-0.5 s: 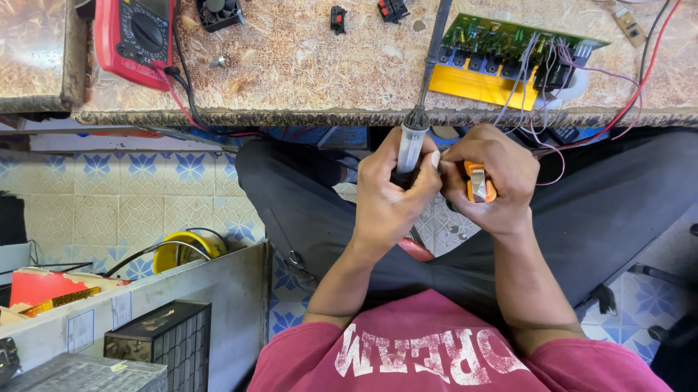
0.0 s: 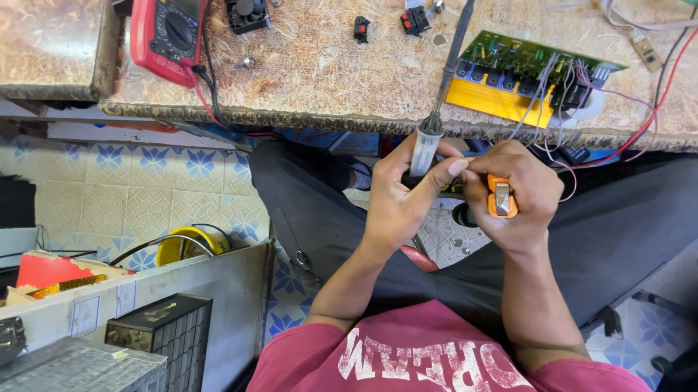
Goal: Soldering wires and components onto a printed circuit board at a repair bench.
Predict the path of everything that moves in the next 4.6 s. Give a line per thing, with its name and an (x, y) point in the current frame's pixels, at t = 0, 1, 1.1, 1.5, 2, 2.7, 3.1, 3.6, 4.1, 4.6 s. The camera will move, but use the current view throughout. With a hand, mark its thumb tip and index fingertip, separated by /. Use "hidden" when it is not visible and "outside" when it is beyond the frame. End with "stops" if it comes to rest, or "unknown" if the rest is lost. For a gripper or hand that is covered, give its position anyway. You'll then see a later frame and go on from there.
soldering iron: (433, 121) (334, 89) (335, 91) (348, 89) (382, 128) (418, 141) (396, 138) (401, 152) (416, 153) (372, 134)
orange-handled pliers: (501, 197) (552, 276) (558, 279) (583, 278) (546, 192) (518, 167) (521, 158) (477, 178) (485, 169) (475, 162)
thin white wire: hidden (435, 182) (433, 183) (447, 189) (444, 190) (467, 151) (451, 155) (453, 163) (456, 171) (419, 153)
left hand: (462, 155)/(458, 151) (369, 115)/(368, 127) (371, 118)/(368, 130) (378, 121)/(377, 133) (414, 161)/(411, 176) (454, 153)/(459, 155) (442, 155)/(448, 151) (450, 162)/(449, 157) (454, 169)/(454, 163) (414, 156)/(421, 152)
right hand: (465, 167)/(464, 168) (503, 254)/(515, 249) (512, 262)/(516, 255) (558, 285)/(557, 273) (502, 187)/(514, 183) (479, 158)/(481, 154) (554, 154)/(497, 103) (447, 171)/(459, 148) (462, 153)/(474, 141) (437, 160)/(463, 142)

